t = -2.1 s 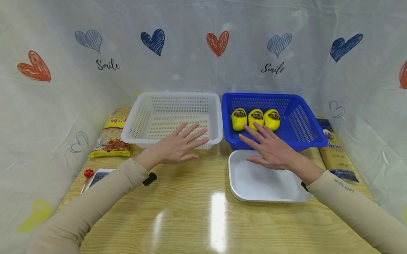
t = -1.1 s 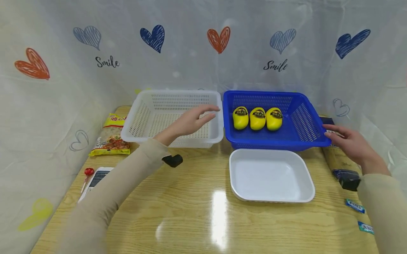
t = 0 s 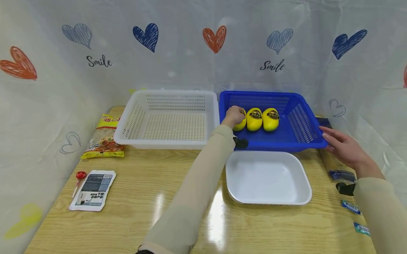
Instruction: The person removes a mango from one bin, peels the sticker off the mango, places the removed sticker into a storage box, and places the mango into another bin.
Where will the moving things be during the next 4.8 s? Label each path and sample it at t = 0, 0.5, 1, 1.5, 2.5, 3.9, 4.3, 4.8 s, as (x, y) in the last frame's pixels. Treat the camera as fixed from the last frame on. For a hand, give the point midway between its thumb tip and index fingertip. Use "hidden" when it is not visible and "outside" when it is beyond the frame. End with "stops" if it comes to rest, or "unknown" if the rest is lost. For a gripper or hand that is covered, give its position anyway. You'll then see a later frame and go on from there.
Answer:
yellow mango: (239, 119) (239, 119) (240, 121) (241, 122) (241, 121) (229, 108) (207, 136) (192, 177)
black and gold sticker: (241, 111) (242, 113) (242, 115) (243, 116) (243, 116) (226, 101) (205, 133) (191, 174)
left hand: (243, 113) (242, 116) (243, 118) (244, 118) (243, 118) (233, 101) (214, 133) (198, 177)

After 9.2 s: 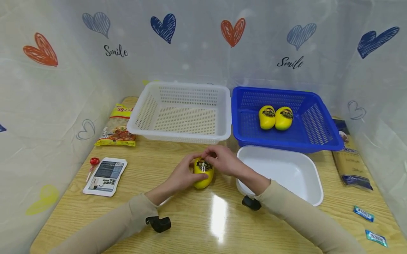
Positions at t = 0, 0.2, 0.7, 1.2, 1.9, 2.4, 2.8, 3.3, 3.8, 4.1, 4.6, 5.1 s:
black and gold sticker: (204, 166) (204, 165) (204, 166) (226, 145) (253, 146) (253, 153) (250, 162) (251, 168) (249, 170) stops
right hand: (203, 159) (202, 160) (201, 161) (220, 143) (248, 146) (250, 154) (248, 163) (248, 168) (246, 170) stops

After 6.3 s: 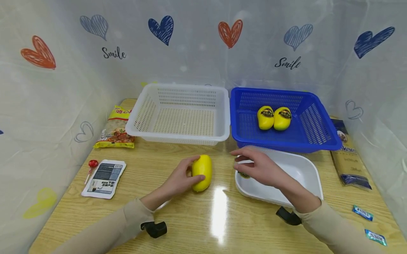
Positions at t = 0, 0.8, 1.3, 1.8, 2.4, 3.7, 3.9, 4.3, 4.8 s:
yellow mango: (202, 173) (198, 172) (201, 168) (200, 168) (200, 168) (216, 159) (225, 143) (226, 114) (207, 102)
left hand: (201, 167) (195, 166) (193, 162) (144, 116) (127, 121) stops
right hand: (231, 160) (202, 165) (198, 160) (196, 162) (196, 163) (211, 156) (221, 136) (222, 106) (203, 92)

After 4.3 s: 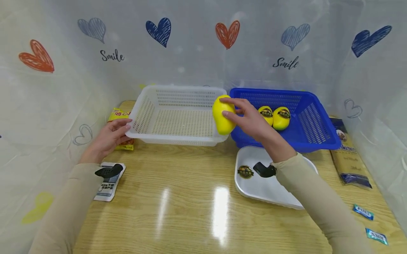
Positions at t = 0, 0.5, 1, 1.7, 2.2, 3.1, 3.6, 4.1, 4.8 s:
yellow mango: (225, 115) (206, 103) (197, 109) (195, 119) stops
right hand: (220, 107) (201, 93) (191, 100) (191, 112) (192, 107) (277, 113) (333, 137) (341, 134) (334, 134)

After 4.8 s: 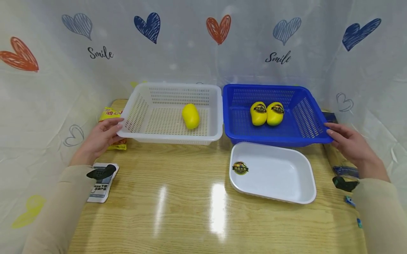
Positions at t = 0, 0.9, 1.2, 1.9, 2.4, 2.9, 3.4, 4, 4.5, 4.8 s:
left hand: (122, 122) (187, 86) (231, 91) (256, 100) (258, 104) (259, 103) (262, 107) (261, 111) stops

